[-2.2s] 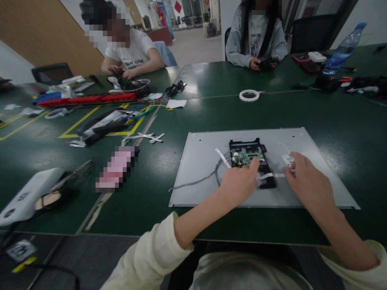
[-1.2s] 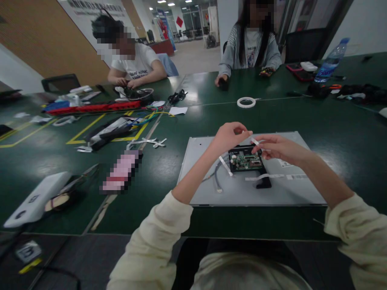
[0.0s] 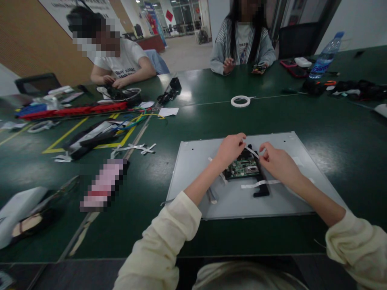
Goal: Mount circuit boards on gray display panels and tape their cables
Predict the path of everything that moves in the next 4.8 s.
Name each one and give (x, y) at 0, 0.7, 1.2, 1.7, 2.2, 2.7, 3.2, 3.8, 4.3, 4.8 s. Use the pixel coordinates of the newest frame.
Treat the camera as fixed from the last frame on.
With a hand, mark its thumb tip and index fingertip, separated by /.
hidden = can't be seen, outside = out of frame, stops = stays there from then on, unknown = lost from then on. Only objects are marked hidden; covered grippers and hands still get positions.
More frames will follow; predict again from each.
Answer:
white tape strip: (223, 176) (223, 176) (223, 176) (223, 176) (223, 176) (217, 173) (215, 179) (214, 174) stops
left hand: (244, 143)/(247, 140) (242, 146)/(242, 141) (241, 146)/(241, 147) (243, 146)/(242, 147) (224, 141)/(222, 142) (209, 164)/(213, 163) (205, 164)/(207, 165) (212, 167)/(212, 167) (213, 165)/(213, 164) (209, 160)/(209, 158)
right hand: (262, 158)/(260, 152) (261, 159)/(259, 157) (265, 162)/(262, 162) (262, 162)/(260, 165) (261, 159)/(258, 162) (241, 185)/(233, 182) (241, 185)/(233, 181) (228, 203)/(218, 186) (224, 212)/(217, 192) (225, 209)/(218, 199)

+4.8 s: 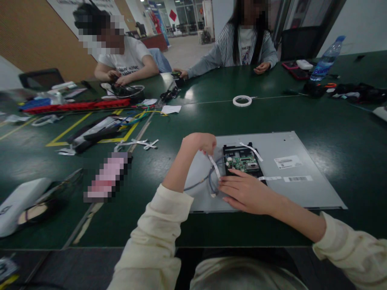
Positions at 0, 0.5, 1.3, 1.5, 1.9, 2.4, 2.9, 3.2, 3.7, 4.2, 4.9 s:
left hand: (210, 155)/(210, 154) (223, 155)/(220, 160) (220, 158)/(217, 161) (217, 157)/(215, 159) (217, 156)/(214, 159) (217, 156)/(215, 158) (218, 157)/(216, 159) (215, 156)/(216, 153) (213, 155)/(217, 142) (212, 155)/(215, 142) (212, 154)/(214, 141)
right hand: (225, 201)/(218, 192) (226, 200)/(220, 192) (224, 201)/(218, 194) (223, 200)/(216, 194) (222, 198)/(215, 192) (221, 201)/(213, 197) (222, 205)/(215, 203) (223, 207)/(214, 202) (222, 207)/(212, 195) (251, 163)/(242, 160) (268, 154)/(265, 163)

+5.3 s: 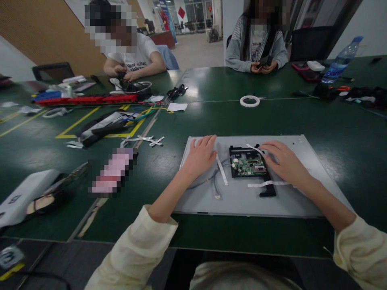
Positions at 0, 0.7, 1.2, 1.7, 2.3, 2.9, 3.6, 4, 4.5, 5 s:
gray display panel: (254, 174) (254, 174) (254, 174) (254, 174) (255, 174) (260, 169) (295, 162) (311, 161) (331, 157) (341, 138)
green circuit board in black bracket with cables: (249, 166) (249, 166) (249, 166) (249, 166) (249, 166) (253, 159) (284, 145) (300, 143) (327, 142) (360, 143)
white tape strip: (258, 151) (258, 151) (258, 151) (258, 151) (258, 151) (264, 148) (295, 139) (313, 139) (341, 139) hidden
white tape strip: (222, 171) (222, 171) (222, 171) (222, 171) (222, 171) (225, 160) (256, 139) (272, 134) (295, 130) (329, 128)
white tape strip: (268, 183) (268, 183) (268, 183) (268, 183) (268, 183) (281, 177) (309, 171) (321, 170) (341, 170) hidden
left hand: (215, 152)/(218, 138) (217, 155)/(222, 148) (218, 155)/(223, 150) (218, 156)/(223, 150) (217, 155)/(222, 149) (212, 150)/(215, 142) (211, 149)/(214, 143) (212, 151)/(215, 144) (213, 152)/(216, 145) (214, 155)/(216, 147)
right hand: (267, 156)/(260, 150) (270, 156)/(259, 152) (269, 159)/(256, 152) (267, 157)/(258, 148) (242, 229)/(225, 203) (237, 206)/(226, 186) (257, 171)/(252, 155) (266, 160)/(266, 147) (284, 150)/(288, 140) (309, 141)/(317, 136)

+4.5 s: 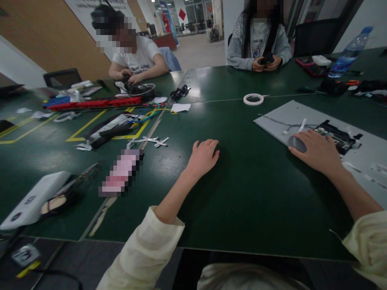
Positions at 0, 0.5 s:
gray display panel: (342, 153) (352, 134)
green circuit board in black bracket with cables: (337, 138) (373, 138)
white tape strip: (302, 126) (339, 124)
right hand: (291, 147)/(295, 137) (317, 137)/(325, 132)

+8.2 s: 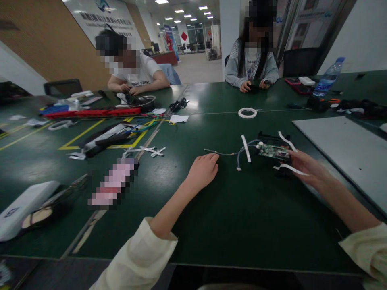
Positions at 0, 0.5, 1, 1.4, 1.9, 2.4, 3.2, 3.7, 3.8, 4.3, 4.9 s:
green circuit board in black bracket with cables: (304, 152) (247, 170) (244, 176) (241, 175) (236, 172) (235, 176) stops
white tape strip: (317, 143) (257, 155) (256, 158) (253, 158) (246, 157) (245, 161) stops
white tape strip: (289, 130) (248, 147) (209, 163) (205, 162) (200, 162) (203, 165) stops
white tape strip: (317, 168) (270, 187) (262, 201) (251, 210) (241, 209) (241, 209) (240, 205) (235, 190) (231, 185) (215, 203) (211, 207)
left hand: (217, 164)/(220, 157) (235, 173)/(234, 151) (242, 190)/(242, 158) (239, 189)/(239, 154) (235, 184)/(233, 152) (236, 185)/(235, 158) (236, 187)/(234, 161) (236, 188)/(233, 163) (235, 188)/(233, 163) (225, 177)/(233, 163) (228, 187)/(233, 163)

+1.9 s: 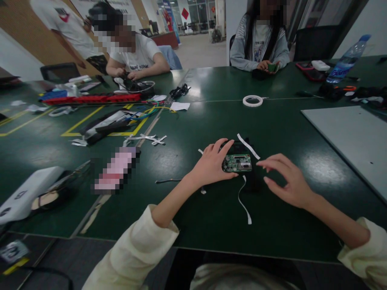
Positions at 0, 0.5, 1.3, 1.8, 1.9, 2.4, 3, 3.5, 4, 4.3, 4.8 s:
white tape strip: (249, 147) (248, 151) (248, 151) (248, 151) (248, 151) (248, 151) (248, 151) (248, 151) (249, 152) (249, 151) (215, 164)
white tape strip: (242, 201) (242, 201) (241, 195) (237, 181) (233, 176) (216, 193) (211, 197) (214, 195) (215, 193) stops
left hand: (236, 175)/(235, 141) (237, 176)/(237, 148) (237, 178)/(236, 151) (237, 178)/(235, 153) (236, 178)/(235, 153) (226, 167)/(234, 153) (229, 177)/(235, 153) unknown
right hand: (266, 180)/(258, 165) (248, 215)/(235, 205) (245, 204)/(246, 202) (240, 190)/(234, 177) (236, 183)/(230, 174) (218, 192)/(211, 188) (224, 193)/(216, 188) (260, 148)/(258, 145) (252, 156)/(252, 152) (252, 154)/(249, 148) (226, 170)/(220, 166)

